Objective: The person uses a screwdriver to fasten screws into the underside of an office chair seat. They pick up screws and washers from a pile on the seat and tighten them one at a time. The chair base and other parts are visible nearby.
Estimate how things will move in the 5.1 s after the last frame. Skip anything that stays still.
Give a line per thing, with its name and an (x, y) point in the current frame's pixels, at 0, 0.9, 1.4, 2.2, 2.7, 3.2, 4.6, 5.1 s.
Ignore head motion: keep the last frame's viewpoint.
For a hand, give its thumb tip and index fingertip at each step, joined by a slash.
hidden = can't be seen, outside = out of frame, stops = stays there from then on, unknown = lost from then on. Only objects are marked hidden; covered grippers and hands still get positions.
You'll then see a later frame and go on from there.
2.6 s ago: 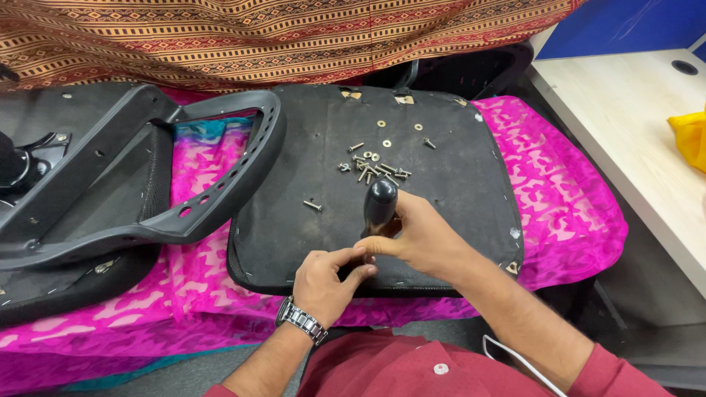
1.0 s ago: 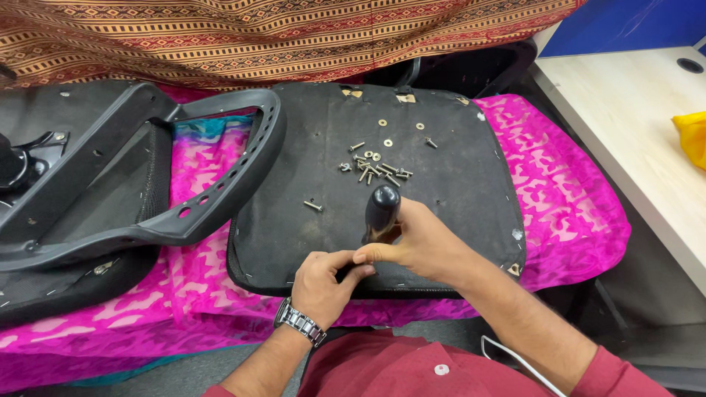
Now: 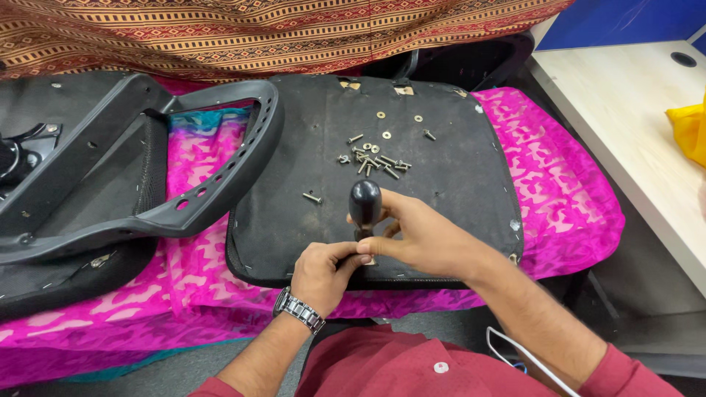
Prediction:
black-handled screwdriver: (365, 213) (373, 213) (382, 203) (379, 200) (369, 206) (356, 216) (366, 211) (364, 209)
right hand: (363, 251)/(358, 224) (355, 244)/(367, 222) (359, 241)/(370, 222) (358, 235)/(364, 215) (355, 240)/(365, 220) (354, 251)/(360, 225) stops

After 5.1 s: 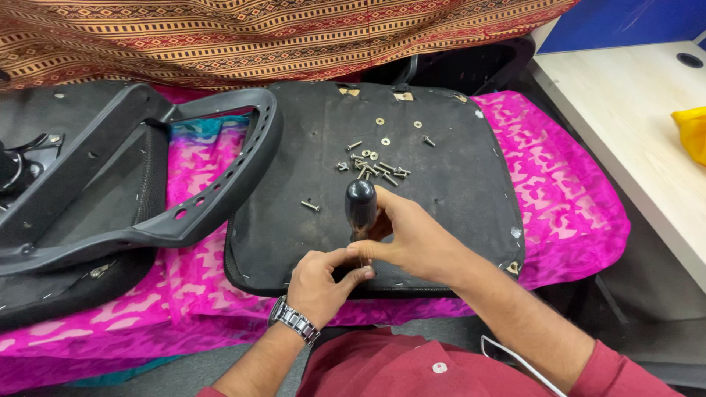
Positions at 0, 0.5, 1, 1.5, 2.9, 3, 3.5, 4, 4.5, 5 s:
black-handled screwdriver: (361, 213) (360, 216) (357, 213) (385, 198) (442, 162) (440, 161) (443, 160) (451, 169) (460, 198) (458, 201)
silver screw: (354, 146) (354, 146) (354, 146) (354, 146) hidden hidden (359, 142) (409, 221) (424, 239) (369, 237)
left hand: (368, 273)/(361, 263) (367, 266)/(362, 258) (366, 266)/(365, 262) (364, 271)/(363, 259) (361, 151)/(364, 139) (356, 154)/(361, 146) (353, 148)/(356, 143) (402, 231)/(404, 220) (423, 247)/(421, 232) (357, 229)/(360, 219)
right hand: (353, 251)/(358, 224) (351, 255)/(360, 230) (353, 248)/(344, 224) (358, 234)/(362, 228) (434, 171)/(435, 171) (435, 173)/(435, 172) (436, 173)/(436, 172) (440, 181)/(440, 180) (449, 211)/(448, 207) (448, 213)/(449, 212)

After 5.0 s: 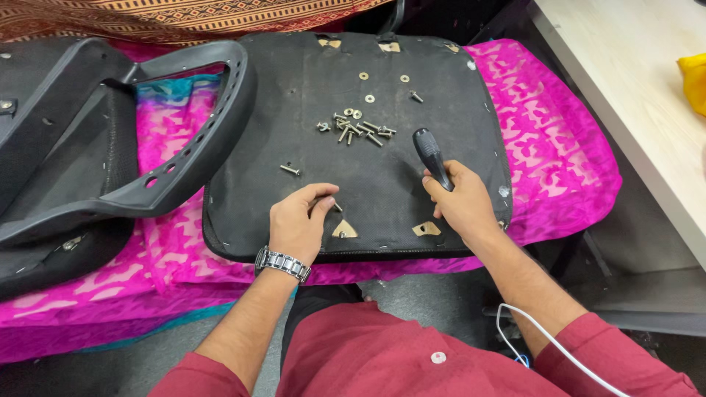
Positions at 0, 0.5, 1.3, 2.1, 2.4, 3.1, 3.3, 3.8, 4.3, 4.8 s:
black-handled screwdriver: (436, 168) (407, 185) (434, 173) (444, 165) (441, 166) (477, 102) (477, 100) (470, 101) (468, 100) (450, 106)
silver screw: (335, 205) (340, 215) (387, 195) (416, 158) (418, 157) (422, 154) (422, 155) (421, 153) (422, 154) (428, 150)
left hand: (331, 198)/(334, 188) (337, 205)/(333, 203) (385, 202)/(384, 197) (412, 164)/(408, 158) (417, 163)/(417, 157) (420, 167)/(418, 160) (419, 162)/(419, 157) (421, 161)/(413, 155) (422, 162)/(414, 158) (424, 164)/(422, 153)
right hand: (425, 181)/(426, 179) (403, 194)/(412, 181) (425, 184)/(428, 177) (432, 176)/(430, 175) (431, 177)/(427, 175) (456, 103)/(450, 101) (456, 101)/(452, 100) (445, 106)/(445, 104) (443, 105)/(442, 108) (425, 123)/(435, 108)

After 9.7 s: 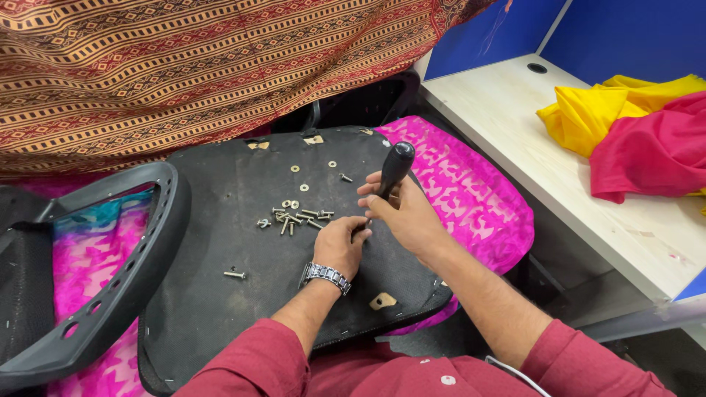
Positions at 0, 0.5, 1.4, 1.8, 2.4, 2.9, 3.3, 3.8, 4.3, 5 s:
black-handled screwdriver: (389, 179) (395, 180) (390, 177) (373, 178) (372, 179) (378, 180) (386, 182) (386, 179) (394, 187) (383, 180)
right hand: (371, 201)/(370, 182) (375, 199)/(370, 182) (370, 196)/(371, 179) (361, 200)/(356, 186) (360, 200)/(357, 182) (362, 196)/(369, 185) (366, 194)/(374, 183) (369, 198)/(365, 184) (367, 194)/(370, 193) (367, 199)/(361, 182)

